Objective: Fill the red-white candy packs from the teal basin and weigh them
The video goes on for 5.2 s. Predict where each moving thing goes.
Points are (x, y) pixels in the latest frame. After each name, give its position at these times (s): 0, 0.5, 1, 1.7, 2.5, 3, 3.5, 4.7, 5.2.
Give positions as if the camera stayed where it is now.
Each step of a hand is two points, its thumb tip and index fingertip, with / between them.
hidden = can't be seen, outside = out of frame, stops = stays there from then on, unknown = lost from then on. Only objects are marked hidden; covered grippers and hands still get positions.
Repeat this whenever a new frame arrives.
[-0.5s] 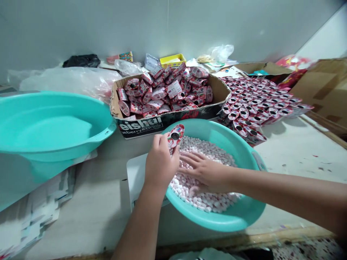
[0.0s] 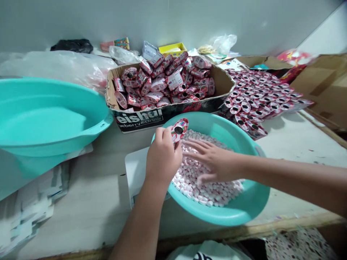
red-white candy pack: (179, 131) (179, 130) (185, 137) (189, 144) (189, 143) (186, 144) (186, 142) (186, 142) (188, 138)
handful of pink-white candies: hidden hidden (207, 151) (209, 132) hidden hidden hidden hidden hidden
left hand: (177, 141)/(174, 131) (177, 141)/(175, 130) (180, 146)/(180, 134) (183, 152)/(185, 144) (181, 150)/(185, 138) (181, 150)/(183, 144) (180, 151)/(183, 142) (182, 150)/(182, 140) (182, 147)/(182, 136)
right hand: (196, 179)/(180, 152) (200, 170)/(187, 141) (206, 159)/(200, 154) (205, 146)/(194, 135) unknown

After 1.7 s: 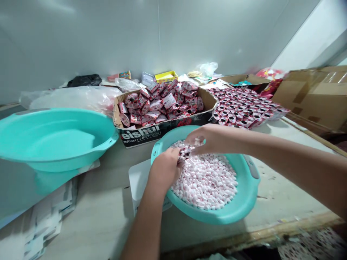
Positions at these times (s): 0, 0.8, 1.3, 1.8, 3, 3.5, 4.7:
red-white candy pack: (184, 154) (184, 153) (181, 154) (181, 152) (181, 152) (182, 148) (183, 142)
left hand: (179, 161)/(180, 154) (177, 160)/(180, 149) (177, 160)/(179, 154) (177, 161)/(179, 153) (178, 159)/(178, 151) (178, 157)/(177, 147) (170, 150)/(169, 136)

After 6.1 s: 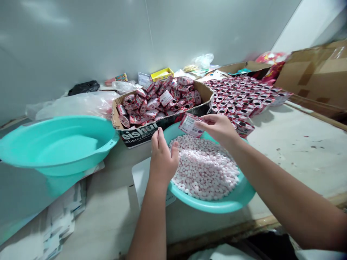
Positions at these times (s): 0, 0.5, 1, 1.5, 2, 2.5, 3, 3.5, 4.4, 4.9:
red-white candy pack: (192, 126) (177, 146) (146, 156) (141, 173) (140, 174) (140, 174) (142, 172) (156, 138) (164, 138) (164, 137)
left hand: (174, 144)/(161, 128) (183, 149)/(174, 132) (149, 161)/(145, 156) (142, 178)/(140, 176) (97, 150)/(103, 153) (106, 167)/(117, 167) (143, 180)/(143, 167) (156, 145)/(156, 130) (163, 147)/(159, 136) (160, 148)/(156, 133)
right hand: (193, 125)/(195, 124) (181, 145)/(180, 137) (183, 142)/(181, 138) (193, 175)/(177, 160) (183, 143)/(184, 147) unknown

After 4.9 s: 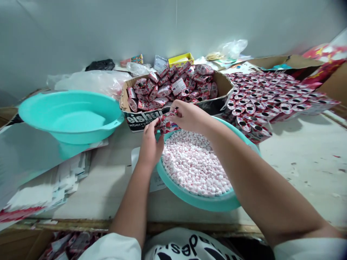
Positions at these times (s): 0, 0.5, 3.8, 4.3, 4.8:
left hand: (162, 134)/(160, 119) (159, 132)/(152, 114) unknown

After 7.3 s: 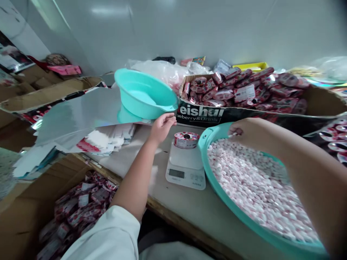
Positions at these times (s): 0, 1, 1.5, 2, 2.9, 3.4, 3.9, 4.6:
red-white candy pack: (186, 140) (186, 140) (189, 139) (189, 139) (191, 138) stops
small pink-white candy: hidden hidden hidden hidden hidden (184, 121) (183, 128) (183, 130)
left hand: (175, 117)/(174, 115) (194, 130)/(191, 125) (209, 141)/(206, 128) (206, 139)/(210, 131) (205, 136)/(206, 131) (187, 123)/(185, 120) (183, 130)/(183, 127) (183, 131)/(185, 129)
right hand: (228, 136)/(231, 137) (210, 131)/(208, 131) (201, 135)/(201, 137) (203, 134)/(203, 136) (206, 131)/(208, 135) (212, 131)/(213, 133) (215, 135)/(214, 135) (214, 133)/(215, 135)

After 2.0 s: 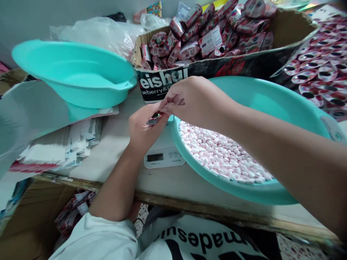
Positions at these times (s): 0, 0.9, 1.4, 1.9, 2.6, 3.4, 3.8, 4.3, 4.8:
small pink-white candy: hidden hidden (138, 99) (143, 107) (144, 110) (148, 111) hidden hidden hidden
left hand: (168, 113)/(170, 102) (167, 110)/(167, 102) (142, 100)/(140, 96) (144, 109)/(143, 106) (145, 112)/(147, 108) (148, 114)/(150, 111) (152, 115)/(154, 112) (152, 113)/(155, 108) (164, 116)/(162, 110)
right hand: (165, 107)/(167, 109) (166, 104)/(171, 107) (175, 100)/(179, 102) (181, 104)/(181, 104) (179, 103)/(180, 104) (182, 102)/(180, 102) (182, 101)/(181, 102) (177, 100)/(175, 101) (161, 113)/(156, 118)

